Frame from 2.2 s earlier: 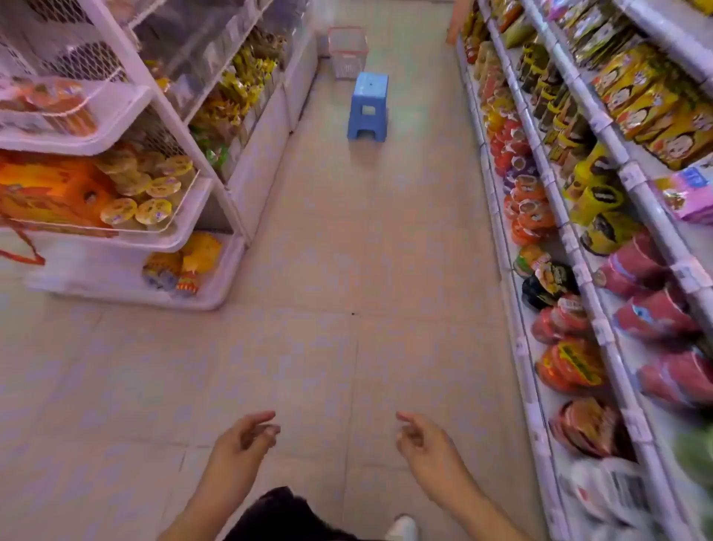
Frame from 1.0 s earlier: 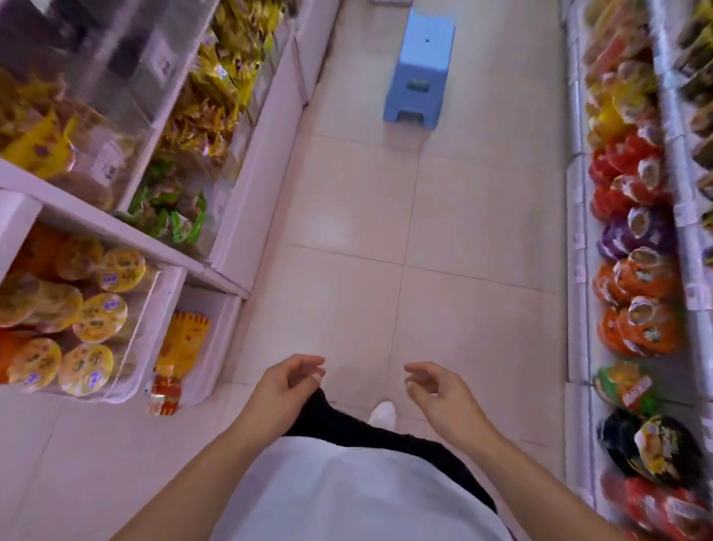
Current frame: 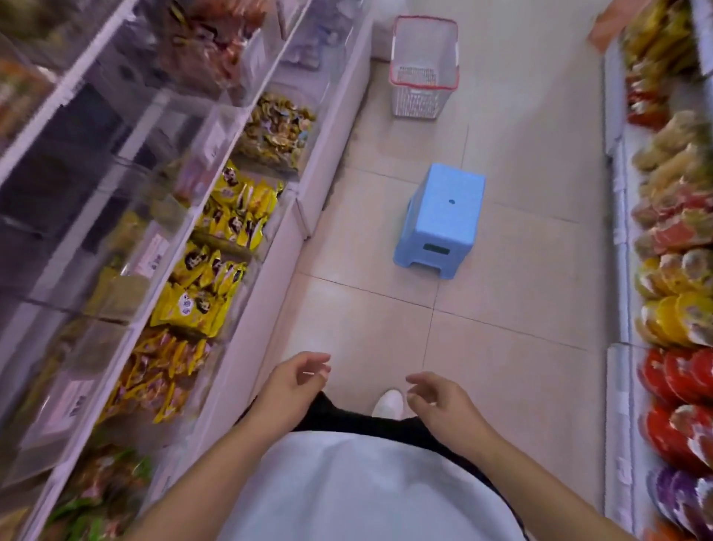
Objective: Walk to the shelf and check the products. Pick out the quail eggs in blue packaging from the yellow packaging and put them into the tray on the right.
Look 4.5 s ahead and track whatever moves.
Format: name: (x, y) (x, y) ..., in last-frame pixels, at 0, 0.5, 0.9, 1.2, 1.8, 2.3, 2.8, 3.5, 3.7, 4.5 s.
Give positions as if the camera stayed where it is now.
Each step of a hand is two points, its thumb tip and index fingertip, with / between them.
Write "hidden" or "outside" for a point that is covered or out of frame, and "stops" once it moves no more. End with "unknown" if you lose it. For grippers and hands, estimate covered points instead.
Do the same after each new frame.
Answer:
blue-wrapped quail egg: hidden hidden hidden hidden hidden hidden hidden (290, 78) (296, 83) (304, 103)
left hand: (324, 373)/(332, 360) (334, 199)/(341, 192) (334, 125)/(340, 117) (324, 97)/(327, 89) (298, 99)/(292, 105) (284, 121)/(269, 120) (288, 133)/(275, 128) (276, 124)/(267, 123) (275, 127)/(270, 127) (276, 132)/(267, 126)
right hand: (413, 397)/(405, 381) (405, 218)/(401, 212) (400, 140)/(395, 134) (396, 101)/(391, 102) (332, 64)/(324, 74) (293, 123)/(271, 117) (286, 116)/(278, 113) (294, 69)/(295, 71) (300, 75)/(297, 74) (282, 118)/(268, 117)

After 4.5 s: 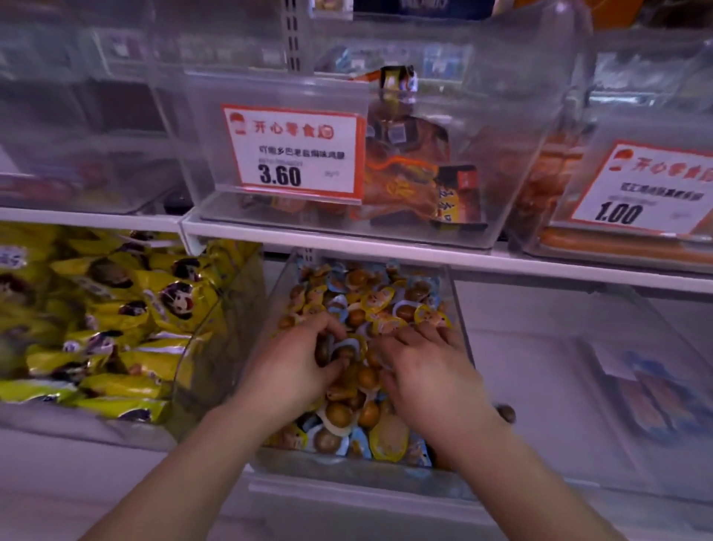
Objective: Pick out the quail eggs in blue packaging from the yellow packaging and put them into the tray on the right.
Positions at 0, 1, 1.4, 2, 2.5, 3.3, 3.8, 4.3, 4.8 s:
small bunch of blue-wrapped quail eggs: hidden (544, 373) (494, 342) stops
small bunch of blue-wrapped quail eggs: hidden hidden hidden (342, 324) (346, 310) (342, 332) (343, 368) (447, 337) (558, 387)
blue-wrapped quail egg: hidden hidden hidden (404, 313) (412, 316) (417, 341) (417, 335) (482, 393) (573, 371)
left hand: (349, 362)/(343, 335) (431, 354)/(430, 325) (325, 341)/(338, 309) (341, 344)/(343, 313) (348, 322)/(357, 281) (347, 331)/(357, 313) (362, 386)/(358, 359) (483, 343)/(471, 326) (446, 349)/(455, 332)
right hand: (386, 363)/(375, 333) (540, 365)/(540, 349) (511, 334)/(494, 312) (391, 322)/(391, 277) (394, 323)/(376, 305) (410, 339)/(391, 332) (406, 346)/(394, 312) (476, 325)/(437, 334) (545, 368)/(536, 359)

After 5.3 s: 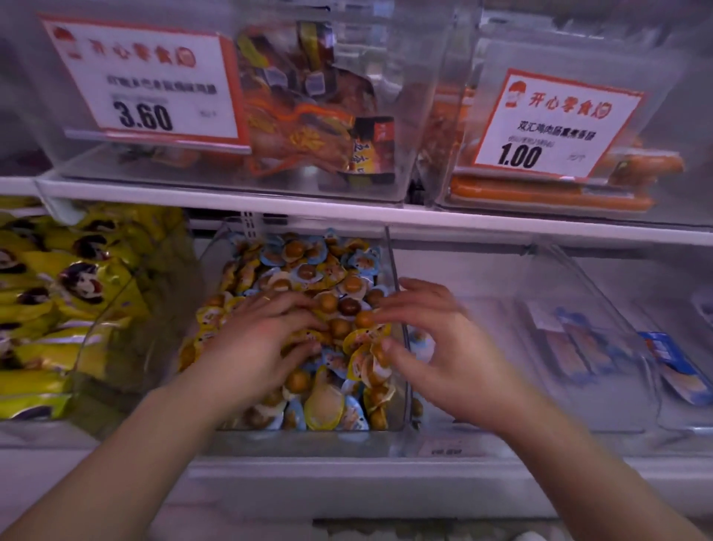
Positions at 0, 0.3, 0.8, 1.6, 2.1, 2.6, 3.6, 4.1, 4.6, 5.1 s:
blue-wrapped quail egg: hidden hidden hidden (379, 306) (420, 314) (439, 349) hidden hidden hidden hidden
blue-wrapped quail egg: hidden hidden hidden (313, 395) (320, 337) (422, 328) hidden hidden hidden hidden
small bunch of blue-wrapped quail eggs: hidden hidden hidden hidden hidden hidden hidden hidden (291, 301) (310, 313)
left hand: (320, 350)/(328, 328) (267, 322)/(278, 308) (337, 412)/(334, 325) (303, 321)/(317, 313) (334, 345)/(330, 325) (423, 333)/(428, 264) (311, 347)/(301, 347) (336, 315)/(340, 263) (302, 295)/(315, 274) (317, 310)/(327, 302)
right hand: (386, 342)/(371, 324) (365, 423)/(361, 371) (331, 410)/(340, 348) (354, 314)/(366, 308) (395, 313)/(392, 301) (416, 308)/(399, 290) (346, 311)/(339, 269) (341, 317)/(342, 274) (346, 327)/(321, 279) (341, 324)/(320, 274)

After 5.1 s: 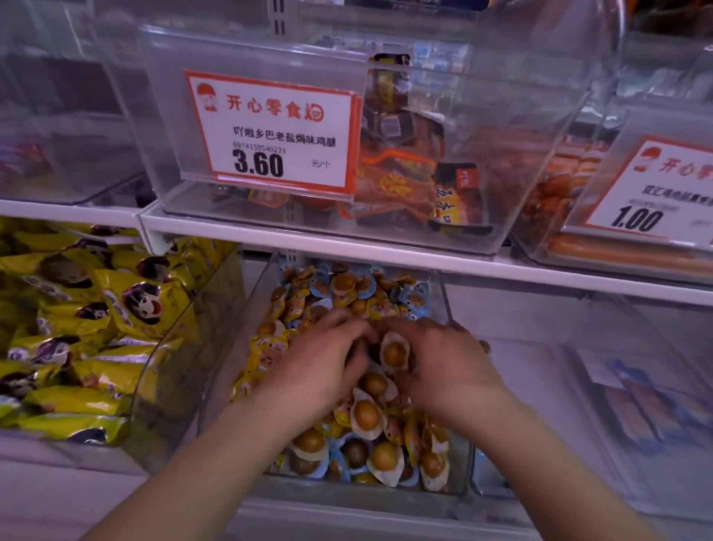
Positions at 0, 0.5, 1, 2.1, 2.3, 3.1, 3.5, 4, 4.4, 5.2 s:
small bunch of blue-wrapped quail eggs: (359, 350) (412, 314) (541, 385) hidden hidden hidden hidden hidden hidden hidden
small bunch of blue-wrapped quail eggs: hidden hidden hidden (302, 325) (298, 331) (441, 369) (554, 389) hidden hidden hidden
left hand: (367, 348)/(377, 340) (430, 298)/(408, 275) (502, 379)/(500, 324) (318, 340)/(317, 307) (317, 343)/(316, 311) (432, 355)/(440, 306) (445, 377)/(460, 362) (300, 356)/(315, 334) (197, 408)/(219, 385) (195, 352)/(213, 349)
right hand: (390, 365)/(371, 311) (470, 325)/(455, 308) (530, 367)/(519, 365) (364, 357)/(358, 304) (374, 357)/(357, 319) (421, 320)/(389, 316) (543, 359)/(535, 362) (521, 321)/(502, 309) (262, 358)/(261, 312) (282, 345)/(305, 288)

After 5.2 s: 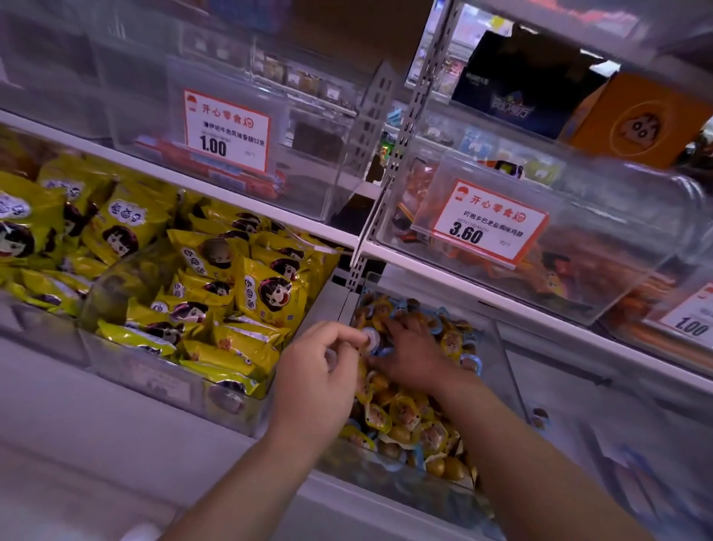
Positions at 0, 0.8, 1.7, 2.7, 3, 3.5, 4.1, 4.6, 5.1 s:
small bunch of blue-wrapped quail eggs: (377, 344) (405, 341) (434, 363) hidden hidden hidden hidden hidden hidden
small bunch of blue-wrapped quail eggs: hidden hidden hidden hidden hidden hidden (425, 346) (467, 343) (404, 325)
left hand: (347, 342)/(370, 343) (340, 331)/(362, 332) (416, 348)/(412, 308) (429, 375)/(437, 368) (344, 349)/(373, 333) (320, 333)/(343, 320) (386, 353)/(402, 334) (400, 354)/(408, 340) (391, 348)/(401, 334)
right hand: (365, 355)/(384, 313) (389, 335)/(391, 342) (430, 345)/(412, 339) (602, 426)/(583, 417) (495, 387)/(483, 363) (373, 369)/(363, 353) (437, 351)/(433, 341) (460, 341)/(446, 331) (394, 329)/(396, 324)

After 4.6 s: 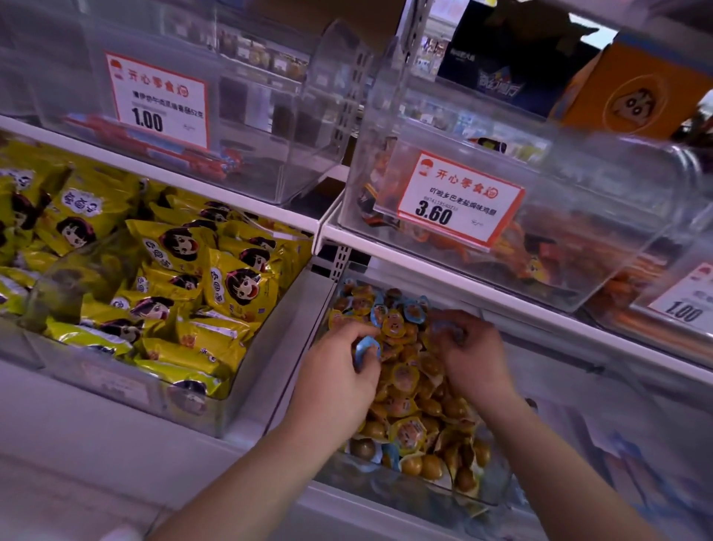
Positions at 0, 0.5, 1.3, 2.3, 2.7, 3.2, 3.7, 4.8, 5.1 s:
small bunch of blue-wrapped quail eggs: (448, 332) (384, 316) (533, 400) hidden hidden hidden hidden hidden hidden
blue-wrapped quail egg: (367, 351) (360, 350) (544, 397) hidden hidden hidden hidden hidden hidden
small bunch of blue-wrapped quail eggs: hidden hidden hidden hidden (399, 314) (434, 322) (474, 391) hidden hidden
blue-wrapped quail egg: hidden hidden hidden hidden hidden (392, 335) (377, 375) hidden hidden
left hand: (374, 346)/(383, 331) (365, 340)/(375, 325) (472, 407)/(472, 359) (369, 365)/(375, 327) (375, 367)/(385, 342) (390, 343)/(392, 311) (389, 375)/(398, 355) (477, 423)/(467, 381) (475, 391)/(480, 355)
right hand: (441, 331)/(426, 321) (373, 320)/(376, 314) (527, 374)/(518, 371) (383, 317)/(397, 294) (383, 322)/(392, 301) (425, 320)/(419, 315) (464, 381)/(456, 366) (511, 382)/(505, 366) (492, 380)/(489, 361)

